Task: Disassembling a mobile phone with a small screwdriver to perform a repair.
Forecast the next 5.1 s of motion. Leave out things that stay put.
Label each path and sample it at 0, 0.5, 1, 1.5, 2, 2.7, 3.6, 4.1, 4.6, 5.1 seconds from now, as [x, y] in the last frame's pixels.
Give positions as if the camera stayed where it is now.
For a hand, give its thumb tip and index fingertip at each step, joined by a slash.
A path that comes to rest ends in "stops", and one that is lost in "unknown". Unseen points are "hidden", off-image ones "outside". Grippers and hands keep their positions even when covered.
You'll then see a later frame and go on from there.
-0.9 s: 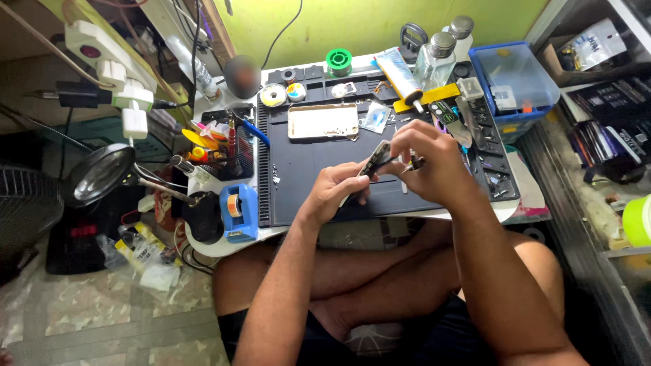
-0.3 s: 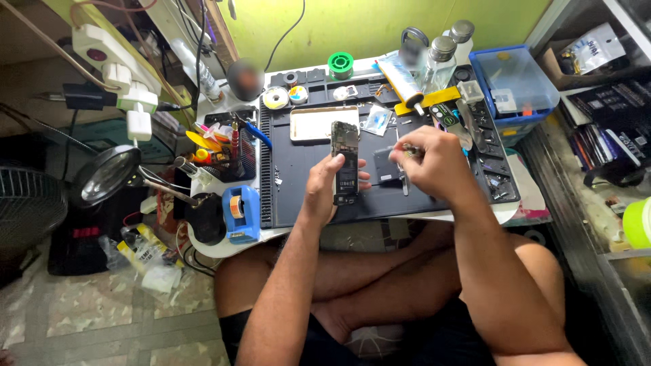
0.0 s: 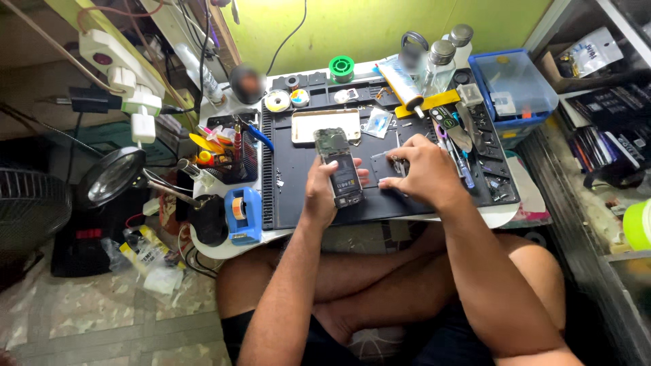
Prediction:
opened smartphone with exposed battery: [339, 168] [340, 175] [339, 179] [337, 178] [333, 177] [336, 178] [340, 181] [349, 185] stops
yellow-handled cutting pliers: [401, 166] [397, 165] [394, 162] [390, 159] [386, 156] [401, 158] [404, 157] [425, 174] stops
black motherboard cover plate: [386, 168] [387, 168] [393, 166] [416, 136] [430, 148] stops
left hand: [335, 162]/[342, 153] [328, 170]/[323, 132] [330, 165]/[324, 140] [327, 162]/[315, 140] [323, 161]/[313, 139] [327, 162]/[315, 139] [322, 158]/[324, 138] [326, 163]/[341, 142] [342, 170]/[354, 146] [326, 162]/[340, 143]
right hand: [383, 185]/[389, 159] [380, 189]/[385, 153] [382, 170]/[385, 140] [411, 143]/[411, 126] [394, 168]/[386, 155] [402, 169]/[400, 161] [393, 157]/[402, 145] [353, 179]/[351, 172] stops

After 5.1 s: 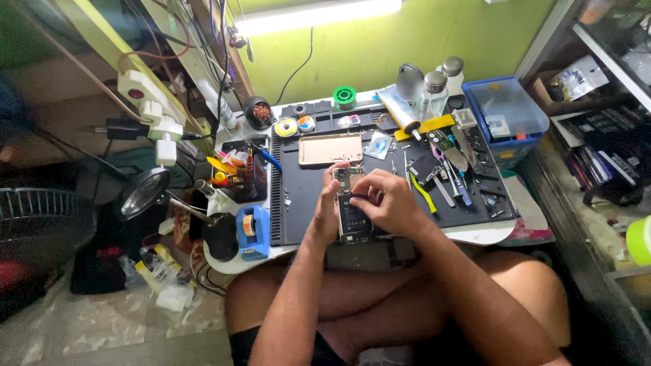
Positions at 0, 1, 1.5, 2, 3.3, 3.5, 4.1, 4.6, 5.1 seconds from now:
left hand: [329, 180]/[342, 163] [350, 191]/[362, 168] [335, 181]/[343, 164] [326, 177]/[335, 162] [319, 176]/[325, 163] [326, 176]/[338, 161] [352, 188]/[342, 163] [358, 199]/[348, 166] [359, 197]/[350, 171]
right hand: [352, 200]/[355, 193] [355, 197]/[357, 194] [350, 199]/[355, 188] [355, 197]/[354, 189] [358, 202]/[355, 184] [355, 204]/[352, 189] [361, 201]/[358, 188] [370, 184]/[367, 170] [372, 180]/[365, 168]

